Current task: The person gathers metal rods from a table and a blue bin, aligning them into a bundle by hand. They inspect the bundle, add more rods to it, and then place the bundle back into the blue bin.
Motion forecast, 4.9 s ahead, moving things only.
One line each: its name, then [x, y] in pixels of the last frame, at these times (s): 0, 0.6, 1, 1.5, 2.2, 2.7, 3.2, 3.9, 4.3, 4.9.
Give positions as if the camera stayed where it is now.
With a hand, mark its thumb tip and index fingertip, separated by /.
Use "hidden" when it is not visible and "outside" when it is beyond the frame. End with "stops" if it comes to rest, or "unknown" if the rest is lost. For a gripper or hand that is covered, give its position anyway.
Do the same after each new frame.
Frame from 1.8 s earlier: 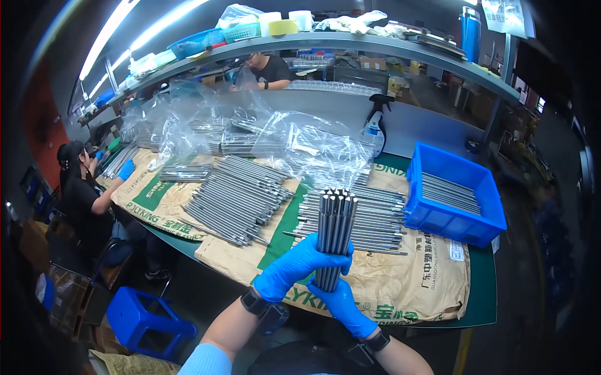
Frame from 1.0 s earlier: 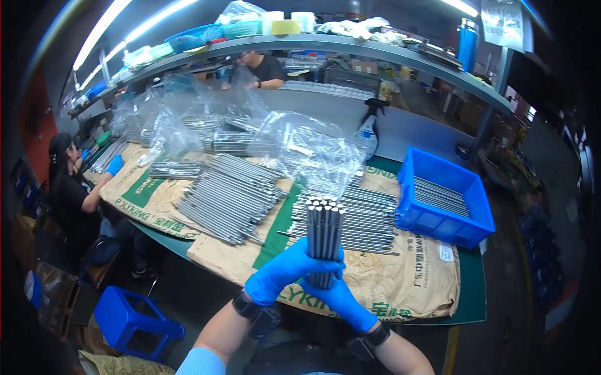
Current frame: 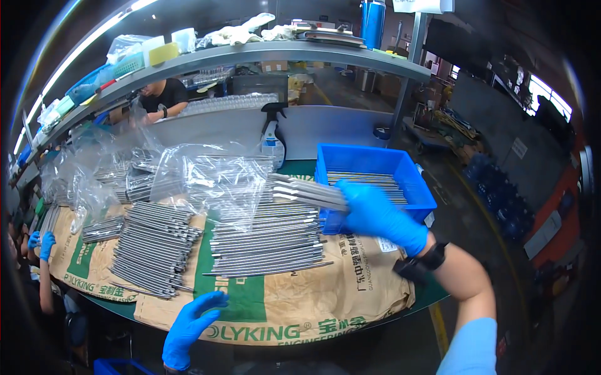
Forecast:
bundle of metal rods: [331, 198] [373, 197] [365, 195] [354, 190] hidden hidden hidden hidden hidden hidden
bundle of metal rods: hidden hidden hidden hidden [273, 265] [277, 266] [270, 283] [240, 280] [246, 285] [252, 278]
left hand: [223, 317]/[224, 293] [221, 308]/[224, 308] [221, 306]/[223, 304] [225, 299]/[229, 297] [224, 253]/[221, 241] [273, 277]/[258, 262] [273, 311]/[268, 295] [217, 280]/[218, 261] [256, 287]/[261, 269] [259, 266]/[260, 250]
right hand: [342, 208]/[338, 192] [372, 198]/[369, 194] [361, 206]/[351, 189] [355, 203]/[349, 194] [314, 256]/[318, 241] [299, 273]/[306, 256] [296, 289]/[291, 274] [264, 312]/[261, 299] [261, 279]/[247, 243] [290, 237]/[279, 235]

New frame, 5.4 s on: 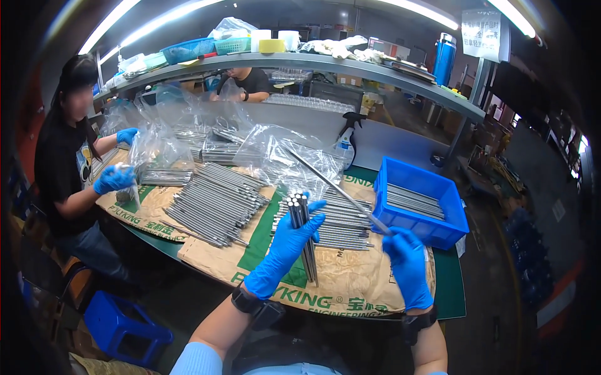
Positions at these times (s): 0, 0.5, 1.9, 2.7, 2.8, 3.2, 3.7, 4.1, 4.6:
bundle of metal rods: [304, 234] [315, 233] [316, 254] [317, 314] [316, 316] [313, 317] [312, 315] [308, 314] [312, 311]
single metal rod: [340, 191] [313, 260] hidden hidden hidden hidden hidden hidden hidden
left hand: [320, 215]/[322, 205] [332, 210]/[333, 206] [323, 230]/[331, 228] [326, 318]/[332, 319] [325, 319]/[330, 320] [319, 325]/[327, 322] [316, 324]/[321, 320] [312, 326]/[320, 322] [318, 323]/[327, 318]
right hand: [396, 238]/[389, 232] [326, 276]/[323, 267] [310, 303]/[310, 301] [316, 345]/[305, 351] [315, 347]/[302, 355] [322, 349]/[308, 353] [320, 351]/[311, 352] [319, 351]/[309, 352] [319, 351]/[302, 350]

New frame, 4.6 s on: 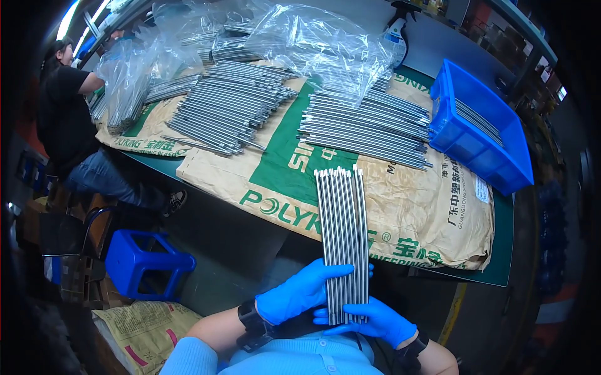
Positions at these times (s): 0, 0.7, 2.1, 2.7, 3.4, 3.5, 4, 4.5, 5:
bundle of metal rods: [345, 246] [346, 240] [336, 241] [347, 246] [340, 245] [338, 244] [332, 245] [340, 245] [342, 241]
left hand: [351, 268]/[362, 258] [347, 270]/[356, 262] [335, 265]/[339, 252] [342, 268]/[352, 259] [344, 270]/[352, 255] [343, 268]/[351, 255] [329, 274]/[335, 262] [341, 277]/[346, 267] [343, 276]/[350, 268]
right hand: [346, 306]/[326, 298] [338, 304]/[325, 294] [331, 305]/[315, 302] [341, 307]/[321, 308] [336, 308]/[315, 306] [334, 307]/[314, 304] [327, 306]/[310, 299] [335, 308]/[319, 300] [335, 304]/[324, 294]

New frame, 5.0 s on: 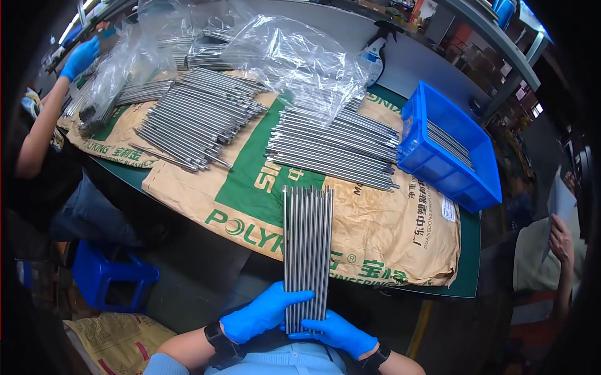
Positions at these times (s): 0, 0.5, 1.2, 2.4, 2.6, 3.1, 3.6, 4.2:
left hand: [309, 294]/[315, 285] [313, 294]/[325, 282] [283, 272]/[291, 270] [311, 161]/[326, 165] [313, 167]/[326, 166] [314, 175]/[326, 162] [312, 177]/[321, 160] [273, 200]/[283, 193]
right hand: [303, 321]/[291, 311] [310, 329]/[289, 318] [313, 318]/[285, 313] [321, 303]/[285, 311] unknown

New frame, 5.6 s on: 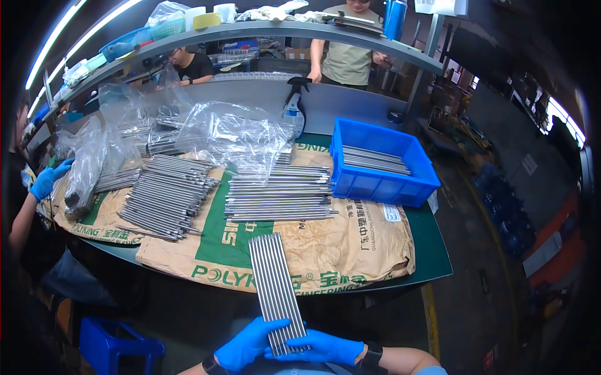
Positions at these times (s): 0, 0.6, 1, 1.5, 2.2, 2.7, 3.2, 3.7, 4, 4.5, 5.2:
left hand: [287, 322]/[295, 318] [290, 320]/[301, 317] [288, 324]/[296, 321] [284, 324]/[289, 321] [285, 326]/[290, 323] [289, 329]/[296, 329] [285, 332]/[295, 332] [279, 326]/[288, 325] [253, 314]/[274, 316] [283, 330]/[287, 322] [276, 330]/[283, 324]

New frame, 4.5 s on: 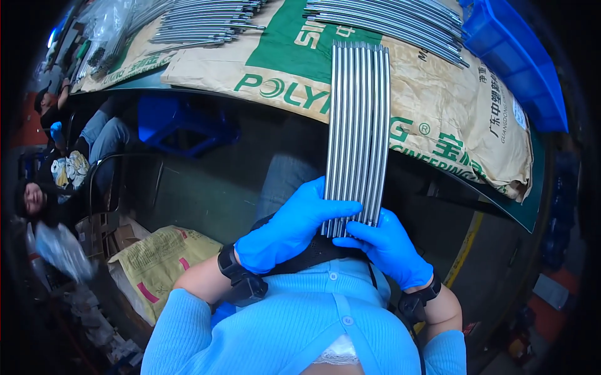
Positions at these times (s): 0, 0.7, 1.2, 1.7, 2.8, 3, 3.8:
bundle of metal rods: [358, 137] [348, 137] [347, 137] [348, 138] [341, 137] [331, 144] outside
left hand: [354, 200]/[360, 187] [344, 196]/[354, 188] [347, 193]/[354, 186] [344, 192]/[355, 188] [335, 178]/[367, 181] [323, 186]/[358, 188] outside
right hand: [351, 225]/[341, 207] [355, 227]/[340, 206] [346, 229]/[338, 207] [352, 224]/[341, 207] [345, 232]/[337, 213] [369, 231]/[363, 211] [301, 8]/outside

